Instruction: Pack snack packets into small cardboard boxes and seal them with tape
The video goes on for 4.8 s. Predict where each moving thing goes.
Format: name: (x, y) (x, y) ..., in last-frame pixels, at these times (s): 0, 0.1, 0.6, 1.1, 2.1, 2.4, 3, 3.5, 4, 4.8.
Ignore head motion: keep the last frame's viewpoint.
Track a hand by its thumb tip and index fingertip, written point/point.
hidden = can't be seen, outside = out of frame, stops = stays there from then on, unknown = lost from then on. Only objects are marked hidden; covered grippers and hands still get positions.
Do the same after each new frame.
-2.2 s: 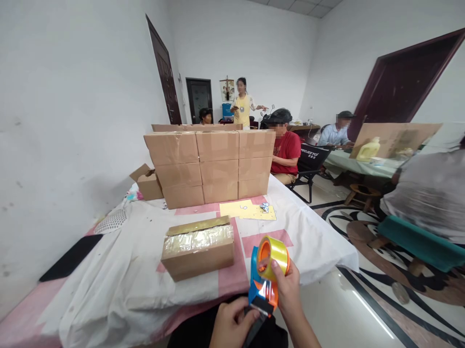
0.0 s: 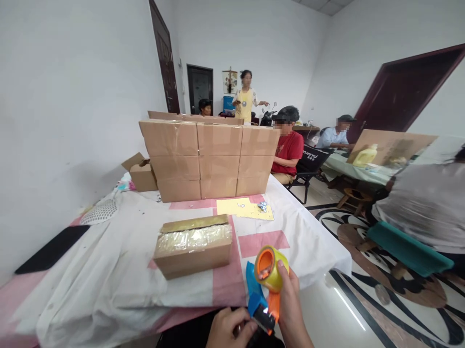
orange and blue tape dispenser with yellow roll: (266, 287) (265, 285) (260, 236) (258, 227) stops
strip of clear tape: hidden hidden (202, 292) (208, 287) (217, 289) (214, 257) (190, 231) (149, 243) (167, 238) (166, 236)
left hand: (254, 320)/(252, 330) (243, 308)/(245, 319) (208, 290)/(211, 283) (206, 290)/(212, 280) (209, 288)/(212, 274) (210, 267)/(214, 267) (176, 247)/(178, 245) (132, 259)/(133, 247) (161, 256)/(164, 245) (161, 255)/(165, 243)
right hand: (277, 258)/(270, 265) (278, 257)/(270, 269) (259, 219)/(257, 223) (248, 243)/(248, 242) (223, 282)/(223, 294) (218, 250)/(221, 260) (194, 210)/(201, 218) (150, 229)/(166, 233) (166, 226)/(175, 230) (170, 227)/(178, 230)

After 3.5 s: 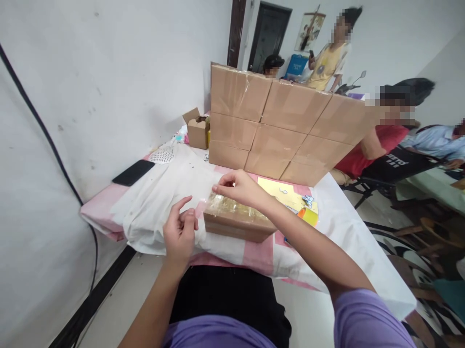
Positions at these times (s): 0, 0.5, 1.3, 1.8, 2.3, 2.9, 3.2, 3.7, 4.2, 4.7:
small cardboard box: (240, 217) (240, 217) (241, 216) (240, 216) (241, 216) (242, 209) (243, 207) (244, 206) (244, 206) (236, 210)
small white sticker: hidden hidden hidden hidden hidden hidden hidden (317, 198) (293, 219) (275, 224)
strip of clear tape: (206, 201) (216, 200) (216, 197) (219, 194) (218, 194) hidden hidden hidden hidden hidden
left hand: (191, 209)/(192, 198) (210, 214)/(213, 205) (211, 214)/(215, 205) (216, 206)/(218, 196) (212, 209)/(215, 197) (211, 209)/(212, 197) (211, 209)/(213, 197) (209, 208)/(215, 195) (208, 208)/(215, 196) (197, 207)/(210, 191)
right hand: (211, 189)/(223, 197) (218, 189)/(225, 196) (220, 190)/(226, 196) (219, 188)/(228, 191) (220, 194)/(232, 189) (325, 202)/(323, 203) (311, 200)/(312, 200) (317, 200)/(315, 196) (295, 219)/(294, 214) (279, 229)/(276, 228)

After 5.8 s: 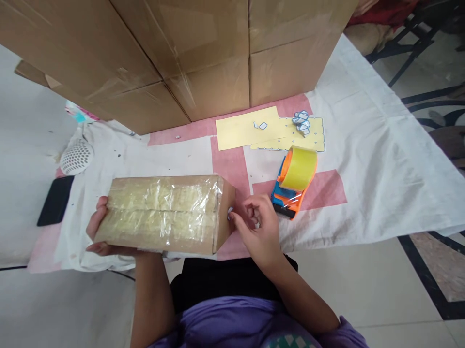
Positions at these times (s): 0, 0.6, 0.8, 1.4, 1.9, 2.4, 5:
small cardboard box: (166, 214) (164, 209) (163, 209) (161, 211) (162, 219) (163, 222) (404, 49)
left hand: (85, 246)/(107, 211) (85, 241)/(110, 209) (85, 242)/(109, 209) (85, 243)/(110, 204) (102, 231)/(115, 200) (108, 226)/(119, 198) (160, 199)/(174, 183)
right hand: (234, 212)/(237, 207) (234, 224)/(226, 203) (235, 228)/(226, 206) (230, 230)/(229, 203) (225, 238)/(225, 209) (225, 235)/(244, 190) (354, 93)/(419, 80)

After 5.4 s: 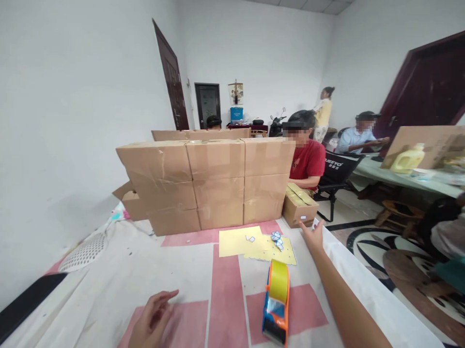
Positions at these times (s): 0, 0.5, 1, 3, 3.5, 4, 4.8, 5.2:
small cardboard box: (133, 203) (133, 203) (133, 203) hidden (202, 306) (202, 306) (202, 306) (211, 296)
pink and white packet: (121, 215) (121, 215) (121, 215) (121, 215) (129, 207) (101, 226) (175, 294) (192, 266)
left hand: (172, 306)/(170, 297) (136, 230)/(128, 225) (133, 185)/(135, 187) (124, 234)/(117, 227) (130, 207)/(117, 207) (80, 245)/(84, 220) (150, 312)/(156, 251) (158, 322)/(162, 288)
right hand: (301, 221)/(318, 218) (301, 260)/(304, 253) (301, 259)/(304, 254) unknown

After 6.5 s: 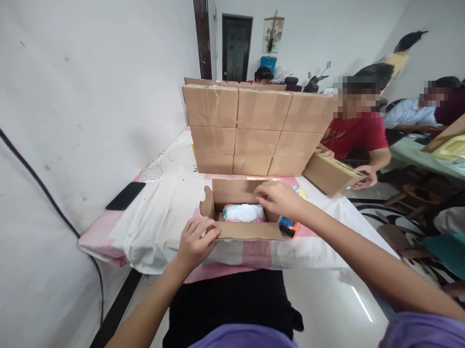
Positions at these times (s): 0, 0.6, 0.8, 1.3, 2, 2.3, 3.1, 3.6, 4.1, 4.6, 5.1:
orange and blue tape dispenser with yellow roll: (288, 225) (288, 225) (288, 225) (288, 225) (298, 227) (297, 245) (302, 244) (331, 258) (310, 268) (339, 258) (306, 256)
strip of clear tape: hidden hidden hidden hidden hidden hidden (282, 289) (288, 292) (283, 301) (284, 293) (276, 303)
left hand: (213, 229)/(219, 232) (214, 210)/(211, 194) (216, 208)/(212, 189) (244, 228)/(240, 209) (258, 230)/(257, 219) (293, 258)/(296, 260) (287, 272)/(285, 286) (290, 283)/(292, 297) (288, 285)/(280, 301) (286, 280)/(281, 297) (283, 283)/(284, 300)
right hand: (260, 197)/(258, 198) (269, 203)/(269, 186) (270, 197)/(266, 185) (302, 206)/(309, 203) (304, 218)/(296, 216) (317, 245)/(290, 244) (333, 231)/(311, 232) (356, 260)/(337, 274) (336, 252)/(322, 255) (351, 268)/(330, 266) (334, 242)/(319, 247)

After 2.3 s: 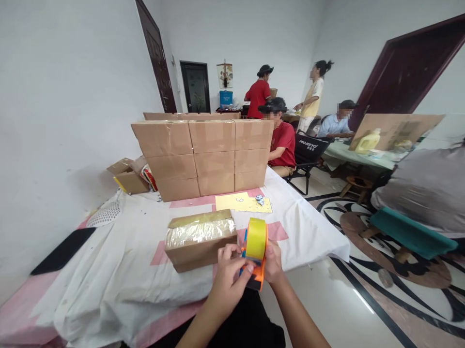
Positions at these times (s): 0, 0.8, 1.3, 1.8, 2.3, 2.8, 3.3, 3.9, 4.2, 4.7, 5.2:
orange and blue tape dispenser with yellow roll: (255, 251) (256, 250) (278, 256) (265, 271) (278, 253) (253, 259) (264, 221) (244, 217) stops
strip of clear tape: hidden (247, 302) (255, 304) (249, 316) (248, 306) (239, 320) (214, 287) (215, 268) (218, 274) (196, 240) (199, 228)
left hand: (251, 265)/(256, 266) (248, 282)/(251, 299) (255, 293)/(260, 308) (250, 296)/(249, 318) (247, 291)/(247, 312) (242, 295)/(249, 314) (212, 268)/(219, 275) (214, 257)/(220, 248) (218, 270)/(223, 257) (179, 257)/(182, 248) (193, 249)/(193, 238)
right hand: (267, 245)/(249, 252) (277, 229)/(264, 235) (295, 250)/(289, 269) (285, 247)/(278, 254) (290, 258)/(283, 263) (279, 238)/(272, 247) (280, 206)/(273, 210) (251, 220)/(253, 212) (218, 257)/(214, 264) (194, 219)/(197, 224) (197, 220)/(199, 214)

